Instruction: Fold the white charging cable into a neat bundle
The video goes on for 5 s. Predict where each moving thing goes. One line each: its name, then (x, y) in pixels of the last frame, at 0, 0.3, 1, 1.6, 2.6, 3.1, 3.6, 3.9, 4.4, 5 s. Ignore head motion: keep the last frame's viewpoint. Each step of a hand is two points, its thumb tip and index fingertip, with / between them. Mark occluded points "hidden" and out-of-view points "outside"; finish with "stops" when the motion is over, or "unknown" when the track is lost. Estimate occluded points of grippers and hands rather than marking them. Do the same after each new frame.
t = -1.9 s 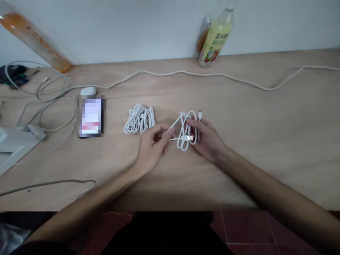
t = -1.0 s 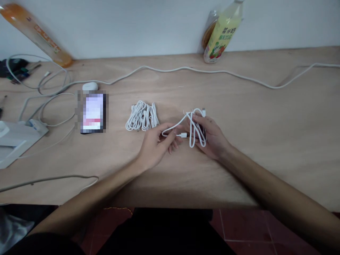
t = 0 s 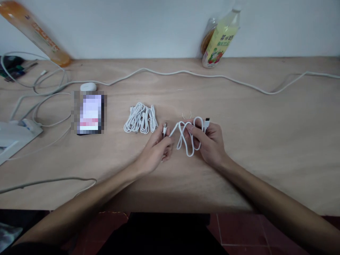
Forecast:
white charging cable: (186, 136) (188, 134) (182, 129) (180, 124) (178, 125) (176, 125) (178, 126) (178, 129) (180, 129) (180, 127)
left hand: (179, 140)/(168, 137) (177, 132)/(166, 136) (174, 122)/(164, 129) (170, 120)/(170, 119) (161, 117)/(170, 114) (159, 116)/(171, 111) (160, 119)/(175, 115) (164, 120)/(179, 118) (164, 119)/(180, 113) (161, 119)/(175, 110)
right hand: (183, 124)/(184, 136) (184, 123)/(191, 131) (188, 117)/(180, 120) (188, 115)/(179, 113) (190, 110)/(182, 120) (192, 111)/(183, 117) (200, 110)/(186, 117) (190, 119)/(181, 121) (185, 126)/(184, 124) (191, 121)/(185, 119)

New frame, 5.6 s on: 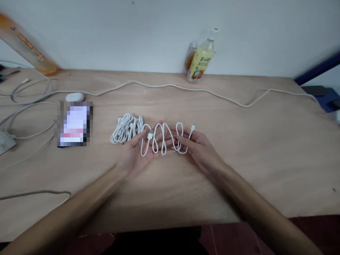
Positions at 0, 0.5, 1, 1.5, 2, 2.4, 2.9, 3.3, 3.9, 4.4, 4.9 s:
left hand: (149, 130)/(160, 120) (148, 130)/(159, 121) (149, 130)/(160, 120) (149, 129)/(160, 120) (148, 129)/(158, 119) (148, 129)/(158, 118) (163, 142)/(165, 132) (163, 137)/(170, 135) (157, 134)/(167, 131) (155, 130)/(164, 120) (154, 130)/(166, 125)
right hand: (172, 135)/(167, 130) (179, 127)/(168, 132) (172, 133)/(166, 134) (172, 135)/(168, 132) (170, 137)/(166, 131) (170, 138)/(166, 131) (172, 138)/(168, 131) (174, 137)/(171, 130) (172, 137)/(168, 130) (175, 134)/(171, 130) (179, 132)/(172, 130)

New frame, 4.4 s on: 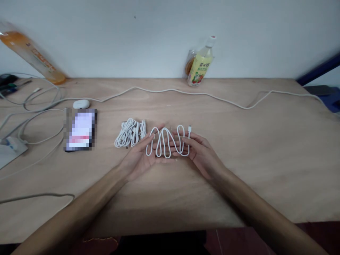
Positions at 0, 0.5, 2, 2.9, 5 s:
white charging cable: (168, 142) (168, 142) (171, 138) (170, 141) (164, 170)
left hand: (157, 133)/(166, 124) (156, 134)/(168, 129) (153, 133)/(159, 120) (151, 133)/(162, 131) (173, 184)/(179, 148)
right hand: (176, 137)/(173, 134) (180, 136)/(174, 134) (188, 130)/(184, 134) (187, 130)/(181, 137) (162, 171)/(159, 171)

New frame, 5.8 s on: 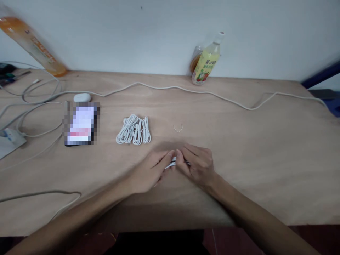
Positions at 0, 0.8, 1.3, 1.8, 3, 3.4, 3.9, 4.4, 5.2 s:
white charging cable: (173, 163) (176, 159) (175, 152) (169, 155) (172, 152) (172, 153) (174, 159) (174, 153) (171, 156)
left hand: (177, 150)/(171, 168) (175, 157)/(176, 167) (170, 152)/(169, 153) (171, 143)/(170, 159) (172, 150)/(172, 162) (169, 154)/(170, 160) (181, 152)/(169, 169) (173, 149)/(178, 160) (182, 149)/(167, 164)
right hand: (176, 150)/(181, 167) (179, 147)/(182, 164) (170, 142)/(176, 158) (171, 136)/(176, 153) (169, 138)/(175, 156) (169, 137)/(178, 157) (178, 152)/(179, 163) (172, 139)/(179, 157) (172, 142)/(184, 157)

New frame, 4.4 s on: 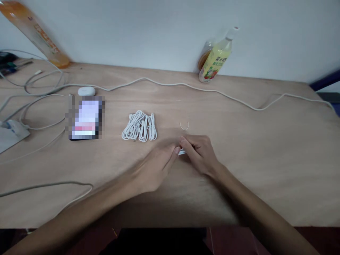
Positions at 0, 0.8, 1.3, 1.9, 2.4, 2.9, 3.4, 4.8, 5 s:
white charging cable: (182, 152) (179, 155) (183, 150) (182, 148) (182, 149) (185, 155) (179, 163) (178, 138) (173, 134)
left hand: (181, 147)/(185, 158) (192, 147)/(175, 162) (181, 150)/(183, 158) (181, 152)/(178, 154) (179, 153)/(177, 155) (186, 150)/(186, 167) (193, 152)/(182, 169) (176, 140)/(171, 156) (171, 136)/(167, 152)
right hand: (180, 137)/(186, 155) (180, 140)/(192, 155) (181, 137)/(189, 151) (179, 137)/(187, 151) (179, 139)/(184, 152) (183, 141)/(193, 159) (185, 143)/(192, 162) (183, 127)/(184, 128) (183, 129)/(183, 131)

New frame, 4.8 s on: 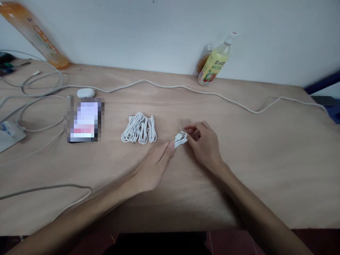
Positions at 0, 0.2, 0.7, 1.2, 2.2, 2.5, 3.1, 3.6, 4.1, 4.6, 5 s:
white charging cable: (178, 141) (173, 136) (163, 128) (174, 135) (179, 140) (176, 138) (172, 137) (174, 140) stops
thin white twist tie: (182, 129) (182, 131) (174, 135) (172, 139) (175, 138) hidden hidden hidden hidden hidden hidden
left hand: (176, 142)/(171, 159) (171, 138)/(167, 154) (164, 129)/(159, 146) (171, 138)/(167, 156) (183, 139)/(171, 157) (181, 134)/(165, 157) (178, 133)/(161, 155) (179, 137)/(162, 156) (180, 134)/(158, 155) (182, 136)/(157, 153) (181, 133)/(161, 155)
right hand: (183, 130)/(183, 130) (183, 131)/(182, 133) (178, 138)/(178, 143) (174, 142)/(175, 145) (172, 143)/(183, 130) (174, 139)/(180, 135) (171, 144)/(179, 141) (169, 147)/(172, 145) (171, 144)/(174, 148) (174, 142)/(172, 148) (172, 141)/(171, 149)

